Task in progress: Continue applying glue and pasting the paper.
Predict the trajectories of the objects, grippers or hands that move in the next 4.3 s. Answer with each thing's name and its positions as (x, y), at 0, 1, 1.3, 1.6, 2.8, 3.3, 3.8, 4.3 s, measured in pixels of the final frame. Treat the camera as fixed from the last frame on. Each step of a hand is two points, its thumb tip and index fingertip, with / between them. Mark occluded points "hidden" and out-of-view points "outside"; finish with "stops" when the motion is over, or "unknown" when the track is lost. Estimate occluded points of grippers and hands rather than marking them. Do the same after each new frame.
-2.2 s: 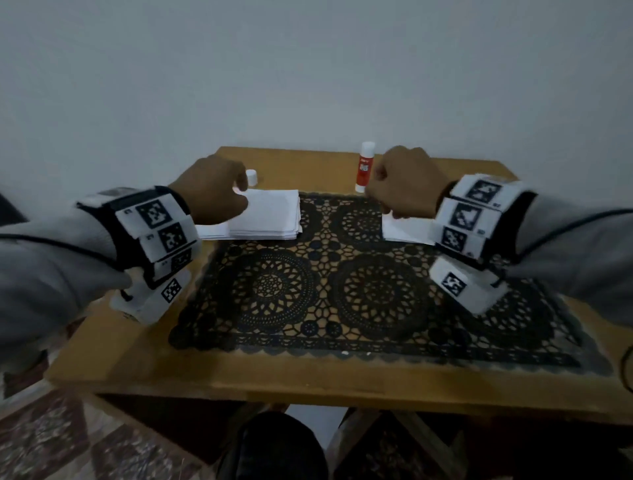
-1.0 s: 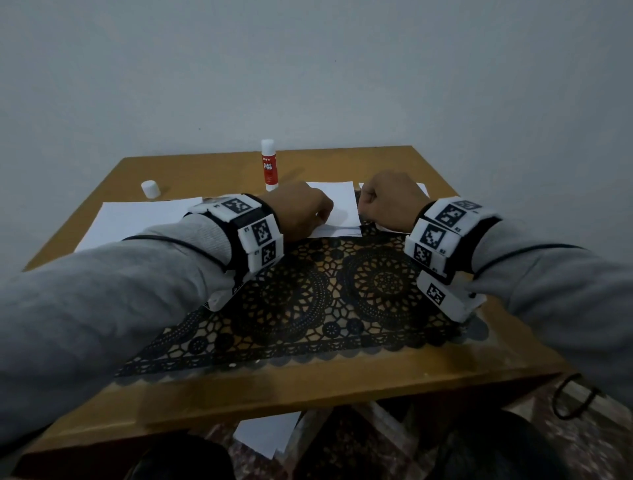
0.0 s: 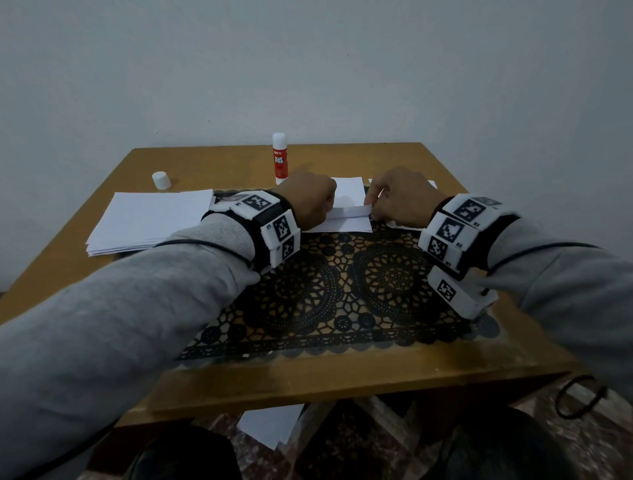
red and white glue stick: (280, 158) (280, 158) (280, 158) (280, 158) (280, 158) (284, 151) (321, 137) (318, 160)
white paper sheet: (342, 199) (344, 199) (341, 196) (322, 209) (272, 268) (269, 269) (268, 273) (277, 279)
left hand: (329, 198)/(329, 200) (339, 199)/(333, 200) (321, 194)/(321, 196) (273, 205)/(283, 210) (234, 295)/(265, 265) (242, 318)/(263, 267) (239, 313)/(254, 247) (248, 320)/(268, 253)
right hand: (373, 209)/(368, 207) (363, 205)/(368, 202) (359, 226)/(373, 196) (359, 223)/(371, 196) (282, 169)/(298, 155) (268, 163)/(283, 161) (308, 153)/(322, 146) (305, 176)/(315, 162)

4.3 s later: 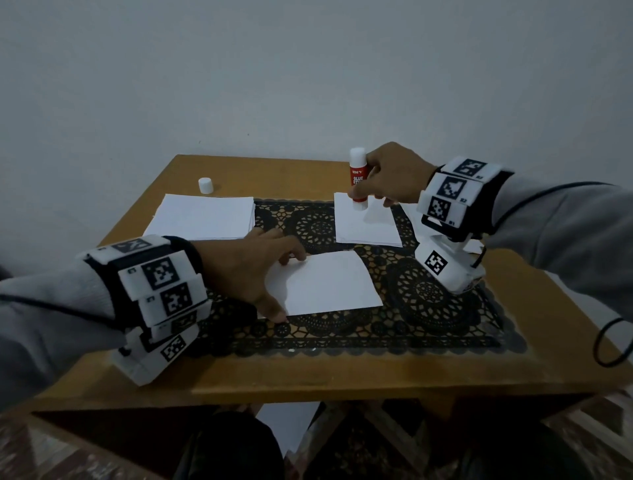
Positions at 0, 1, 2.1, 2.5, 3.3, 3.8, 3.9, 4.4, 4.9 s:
red and white glue stick: (358, 177) (270, 240) (361, 230) (354, 238) (401, 250) (393, 245) (392, 243) (388, 236) (355, 239)
white paper sheet: (318, 283) (307, 284) (319, 286) (318, 287) (319, 286) (316, 269) (316, 264) (304, 294) (298, 287)
left hand: (291, 319)/(308, 259) (324, 361)/(329, 294) (298, 302)/(338, 267) (295, 303)/(339, 264) (306, 325)/(309, 251) (308, 294)/(306, 249) (307, 292)/(308, 244) (296, 277)/(338, 235) (291, 287)/(292, 254)
right hand: (346, 192)/(355, 179) (256, 243)/(271, 233) (347, 223)/(363, 220) (339, 242)/(355, 239) (389, 242)/(410, 247) (381, 237)/(396, 242) (379, 235)/(394, 239) (378, 227)/(392, 233) (342, 232)/(359, 232)

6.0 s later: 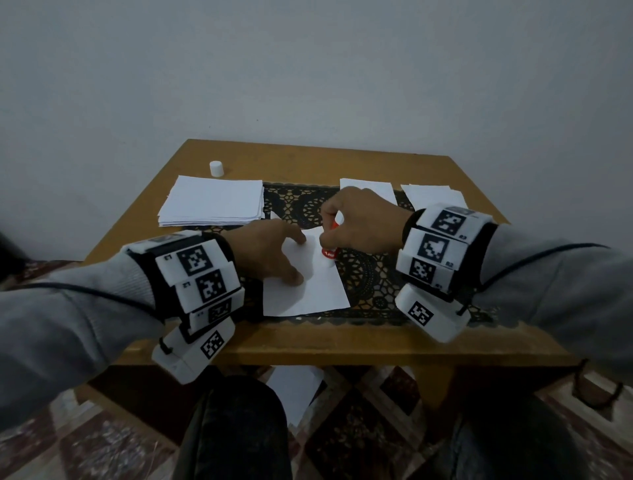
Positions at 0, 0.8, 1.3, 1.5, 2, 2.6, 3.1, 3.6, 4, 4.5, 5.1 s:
red and white glue stick: (331, 236) (357, 264) (382, 211) (368, 209) (361, 217) (403, 247) (352, 149) (316, 157) (326, 158) stops
white paper sheet: (304, 273) (304, 263) (330, 257) (329, 259) (327, 260) (324, 259) (318, 255) (309, 250) (312, 252) (323, 261) (327, 260)
white paper sheet: hidden hidden hidden hidden hidden hidden hidden hidden hidden (445, 211) (430, 201)
left hand: (306, 274)/(306, 236) (295, 229)/(317, 230) (298, 255)/(306, 246) (307, 267)/(307, 248) (306, 267)/(320, 240) (309, 270)/(317, 241) (309, 267)/(320, 244) (312, 266)/(318, 252) (308, 269)/(314, 254) (306, 263)/(313, 256) (309, 262)/(315, 255)
right hand: (317, 240)/(331, 239) (333, 275)/(347, 273) (365, 206)/(377, 210) (348, 212)/(359, 212) (346, 220)/(355, 220) (401, 258)/(397, 253) (344, 162)/(352, 152) (316, 175)/(325, 163) (332, 165)/(345, 159) (421, 221)/(432, 206) (424, 227)/(431, 220)

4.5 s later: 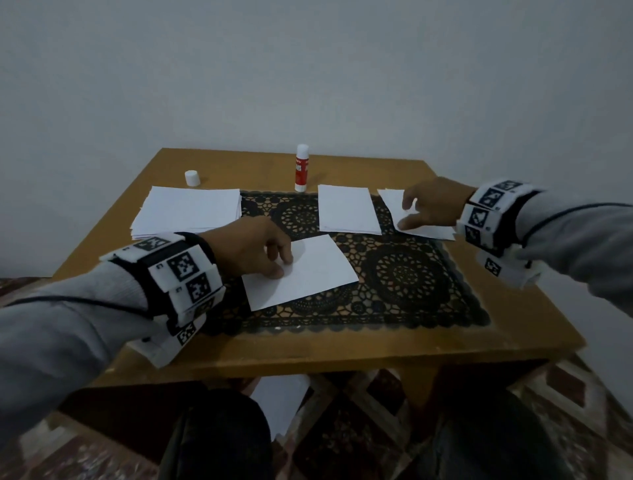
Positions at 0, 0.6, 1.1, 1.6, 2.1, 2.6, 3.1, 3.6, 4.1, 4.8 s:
white paper sheet: (419, 215) (405, 205) (405, 200) (419, 207) (436, 185) (352, 181) (290, 194) (299, 248) (295, 263) (296, 269)
left hand: (285, 272)/(292, 264) (288, 270)/(294, 263) (288, 269)/(293, 262) (287, 261)/(292, 260) (287, 260)/(293, 261) (290, 201)/(283, 201) (261, 200)/(255, 210) (255, 246)/(241, 259) (255, 260)/(236, 271) (260, 270)/(240, 278)
right hand: (397, 225)/(407, 210) (400, 231)/(407, 224) (398, 221)/(404, 226) (427, 199)/(424, 196) (443, 166)/(447, 173) (380, 148)/(386, 156) (338, 199)/(341, 202) (336, 231)/(347, 238) (332, 251)/(345, 254) (332, 258)/(347, 259)

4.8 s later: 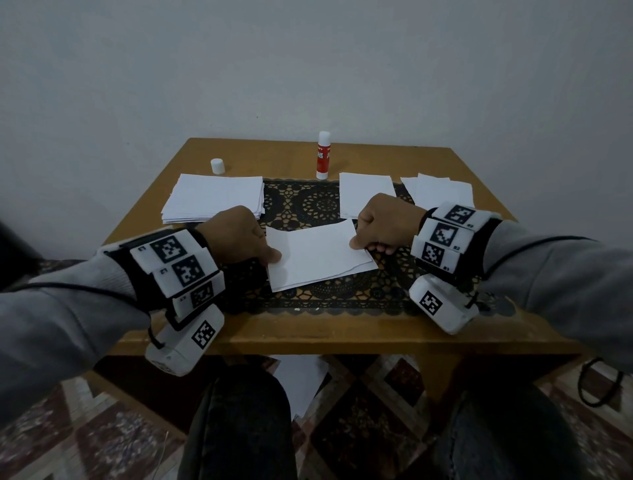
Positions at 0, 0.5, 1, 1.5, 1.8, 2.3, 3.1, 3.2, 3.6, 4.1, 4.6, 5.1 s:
white paper sheet: (315, 254) (309, 255) (309, 255) (312, 254) (312, 254) (310, 250) (311, 250) (312, 253) (308, 255) (298, 254) (304, 256) (310, 253)
left hand: (281, 254)/(262, 261) (289, 279)/(283, 233) (290, 284)/(282, 235) (291, 282)/(283, 235) (290, 283)/(283, 236) (290, 283)/(283, 236) (322, 299)/(307, 252) (307, 283)/(287, 237) (285, 277)/(278, 234) stops
right hand: (352, 245)/(366, 246) (307, 301)/(312, 249) (310, 287)/(312, 240) (328, 298)/(333, 247) (331, 298)/(335, 249) (305, 295)/(302, 249) (336, 265)/(325, 232) (336, 266)/(325, 233) (335, 265)/(325, 233) (298, 274)/(302, 234) (319, 257)/(317, 225) (334, 293)/(328, 252)

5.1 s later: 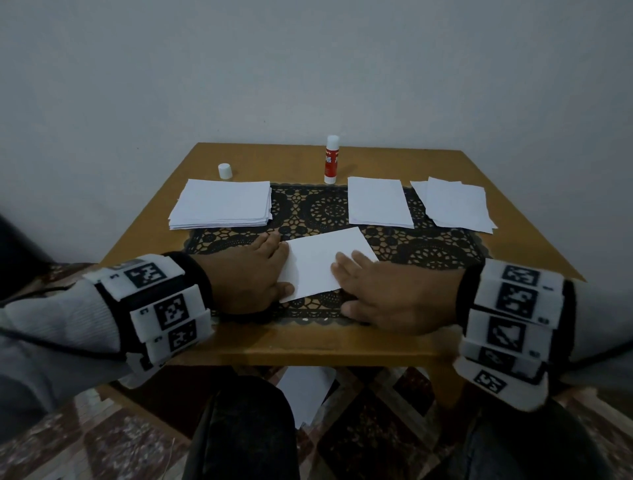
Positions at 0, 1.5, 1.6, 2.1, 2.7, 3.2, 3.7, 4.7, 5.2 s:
white paper sheet: (318, 262) (297, 222) (281, 210) (223, 186) (222, 203) (223, 203) (217, 194) stops
left hand: (293, 284)/(287, 240) (246, 206)/(253, 212) (232, 187)/(236, 192) (183, 199)/(181, 178) (198, 226)/(200, 203) (197, 227)/(197, 208) (305, 194)/(312, 184) (360, 219)/(365, 211) (357, 218)/(364, 217)
right hand: (343, 302)/(337, 260) (348, 231)/(360, 242) (337, 227)/(346, 231) (265, 197)/(268, 207) (251, 223)/(257, 206) (257, 218)/(260, 207) (402, 199)/(407, 203) (420, 194)/(419, 203) (420, 196)/(420, 205)

